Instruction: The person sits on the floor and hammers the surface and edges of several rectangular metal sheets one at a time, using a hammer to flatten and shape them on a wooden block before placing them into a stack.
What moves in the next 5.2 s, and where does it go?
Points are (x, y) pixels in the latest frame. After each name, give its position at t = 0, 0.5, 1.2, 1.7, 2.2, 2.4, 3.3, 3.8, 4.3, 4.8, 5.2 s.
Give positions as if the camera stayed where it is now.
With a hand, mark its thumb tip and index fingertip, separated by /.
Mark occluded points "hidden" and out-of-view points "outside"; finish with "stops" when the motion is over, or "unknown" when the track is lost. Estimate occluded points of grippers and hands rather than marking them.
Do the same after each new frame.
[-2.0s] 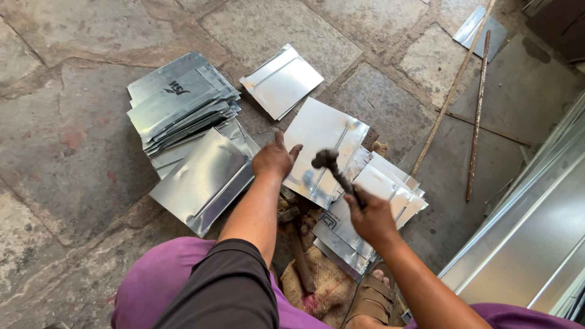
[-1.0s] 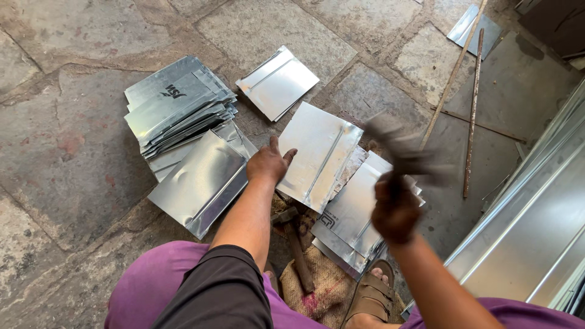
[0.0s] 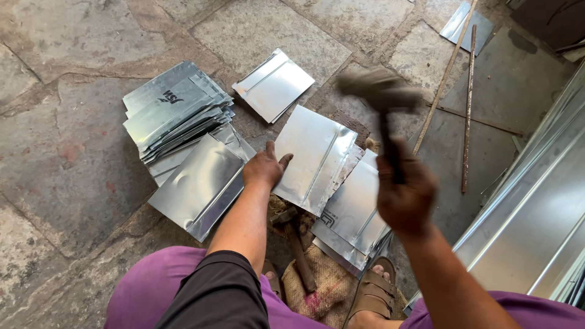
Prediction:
ball-peen hammer: (386, 126) (353, 141) (390, 117) (352, 147) (344, 166) (359, 140) (385, 144) (386, 125) (365, 160) (415, 157) (483, 128)
seamed metal sheet with small printed number: (311, 159) (309, 161) (308, 165) (305, 165) (306, 168) (305, 170) (304, 170) (302, 171) (297, 168) (327, 150) (312, 167)
left hand: (292, 155)/(269, 143) (292, 157)/(270, 146) (290, 160)/(267, 146) (289, 161)/(265, 144) (286, 163)/(262, 147) (286, 163)/(263, 147) (285, 165)/(261, 147) (285, 168)/(260, 147) (280, 158)/(263, 154) (281, 141)/(287, 139) (279, 153)/(267, 153)
right hand: (380, 166)/(390, 146) (359, 168)/(361, 159) (388, 156)/(398, 137) (358, 173)/(365, 154) (350, 187)/(355, 173) (364, 162)/(370, 151) (373, 163)/(385, 143) (374, 153)/(380, 139) (361, 172)/(366, 164) (404, 161)/(404, 163) (457, 148)/(458, 142)

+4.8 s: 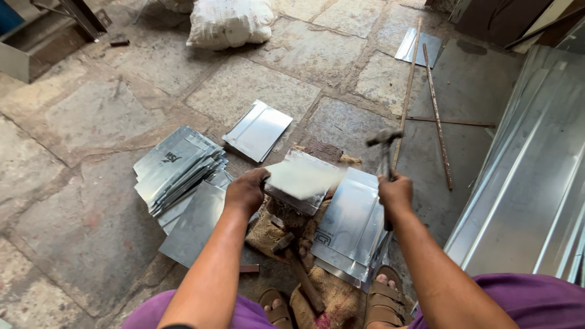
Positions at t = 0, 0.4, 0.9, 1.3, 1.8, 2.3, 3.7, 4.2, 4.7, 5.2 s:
ball-peen hammer: (387, 169) (412, 130) (412, 146) (314, 201) (313, 195) (356, 165) (317, 195) (320, 186) (340, 155) (332, 145)
seamed metal sheet with small printed number: (303, 178) (302, 199) (291, 182) (291, 176) (290, 174) (295, 178) (295, 186) (295, 187) (294, 191) (294, 194)
left hand: (261, 178)/(267, 177) (269, 192)/(260, 194) (280, 185)/(254, 180) (280, 177)/(254, 170) (279, 177)/(253, 170) (281, 180)/(257, 171) (281, 185)/(257, 175) (280, 189)/(258, 179) (279, 191)/(256, 181) (279, 194)/(255, 184)
right hand: (377, 175)/(380, 176) (400, 151)/(402, 147) (415, 154)/(428, 133) (326, 215)/(327, 205) (322, 211)/(323, 199) (350, 185)/(352, 176) (330, 214)/(332, 202) (326, 203)/(326, 188) (340, 177)/(346, 159) (337, 171)/(339, 153)

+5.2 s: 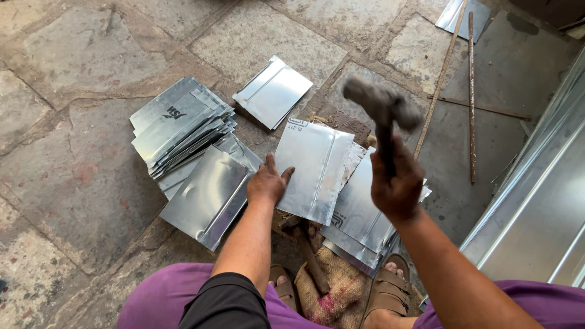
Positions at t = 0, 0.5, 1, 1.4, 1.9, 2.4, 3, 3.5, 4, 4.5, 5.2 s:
ball-peen hammer: (384, 133) (376, 124) (356, 152) (366, 168) (360, 172) stops
seamed metal sheet with small printed number: (312, 171) (309, 173) (308, 174) (297, 180) (163, 128) outside outside outside outside outside hidden
seamed metal sheet with black corner logo: (366, 206) (366, 206) (366, 206) (366, 206) (366, 206) (366, 206) (366, 206) (366, 206) (376, 195) (381, 191) (508, 117)
left hand: (294, 168)/(268, 153) (291, 171)/(265, 154) (290, 173)/(265, 156) (273, 169)/(263, 170) (96, 156)/(116, 159) (47, 151)/(58, 151) (276, 137)/(271, 139) (306, 159)/(297, 156) (252, 143)/(230, 147) (196, 149)/(198, 174) (282, 144)/(274, 149)
right hand: (373, 158)/(381, 137) (372, 151)/(376, 134) (356, 169)/(358, 157) (355, 166)/(358, 159) (348, 167)/(357, 151) (366, 165)/(382, 155) (390, 190)/(404, 187) (401, 207)/(411, 198) (398, 202)/(416, 194) (407, 188)/(406, 189) (518, 123)/(512, 121)

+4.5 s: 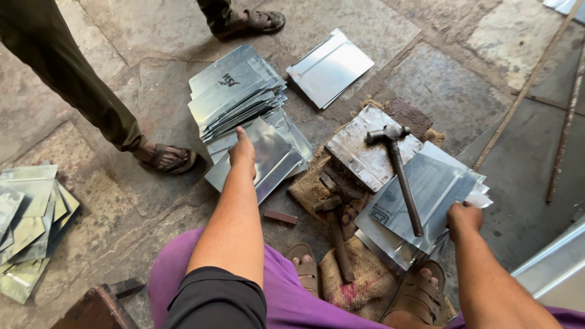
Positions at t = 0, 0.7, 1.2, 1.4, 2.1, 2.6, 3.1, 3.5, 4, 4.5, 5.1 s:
ball-peen hammer: (400, 174) (400, 174) (399, 167) (399, 164) (397, 156) (433, 161) (516, 170) (416, 173) (410, 187) (580, 238) outside
seamed metal sheet with black corner logo: (422, 199) outside (436, 170) (420, 168) (332, 122) (326, 143) (346, 135) (346, 133) (344, 130) (349, 134) (350, 135)
left hand: (237, 126)/(237, 150) (322, 132)/(313, 136) (387, 145)/(374, 157) (380, 148)/(361, 157) (312, 115)/(294, 133) (310, 144)/(298, 141) (326, 138)/(308, 134) (329, 134)/(311, 133) (328, 132)/(311, 131) (332, 132)/(312, 132) (333, 131)/(314, 132)
right hand: (454, 199)/(453, 201) outside (479, 171)/(469, 163) (456, 167)/(445, 160) (402, 184)/(411, 176) (424, 181)/(425, 189) (461, 192)/(468, 186) (427, 212)/(427, 208) (424, 216)/(427, 209) (475, 197)/(480, 198) (481, 194)/(493, 185)

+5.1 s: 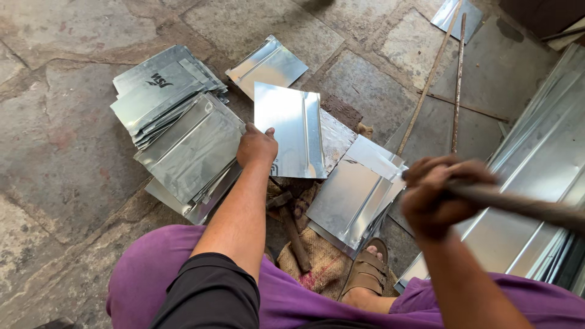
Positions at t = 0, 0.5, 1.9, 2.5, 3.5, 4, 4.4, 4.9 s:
ball-peen hammer: (516, 203) (477, 107) (520, 159) (518, 130) (348, 151) (373, 139) (417, 84) (347, 130)
seamed metal sheet with black corner logo: (289, 131) (289, 131) (290, 142) (291, 149) (292, 154) (293, 151) (292, 156) (290, 156)
left hand: (271, 129)/(252, 132) (272, 130)/(254, 132) (272, 138)/(250, 135) (272, 143)/(251, 141) (271, 146)/(252, 147) (271, 145)/(253, 147) (271, 149)/(252, 150) (269, 150)/(251, 151)
right hand: (404, 172)/(412, 163) (414, 154)/(418, 150) (420, 153)/(426, 153) (418, 148)/(423, 149) (355, 180)/(359, 167) (370, 162)/(373, 156) (398, 136)/(401, 133) (356, 164)/(358, 158)

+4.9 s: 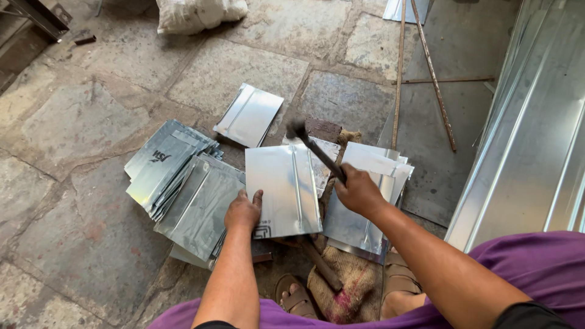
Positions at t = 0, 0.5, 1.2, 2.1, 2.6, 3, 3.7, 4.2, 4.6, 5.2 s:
ball-peen hammer: (321, 154) (334, 166) (333, 166) (354, 107) (343, 169) (402, 86) (370, 139) (399, 76) (339, 140) (339, 165)
left hand: (261, 192)/(246, 197) (262, 194)/(247, 198) (263, 190)/(246, 192) (270, 190)/(251, 191) (265, 186)/(242, 187) (268, 185)/(243, 180) (268, 185)/(244, 176) stops
right hand: (338, 183)/(339, 176) (347, 181)/(352, 173) (342, 190)/(346, 179) (346, 137)/(347, 143) (345, 169)/(347, 160) (375, 126)/(381, 110) (354, 154)/(357, 141) (377, 126)/(380, 117) (347, 159)/(348, 144) (345, 179)/(349, 163)

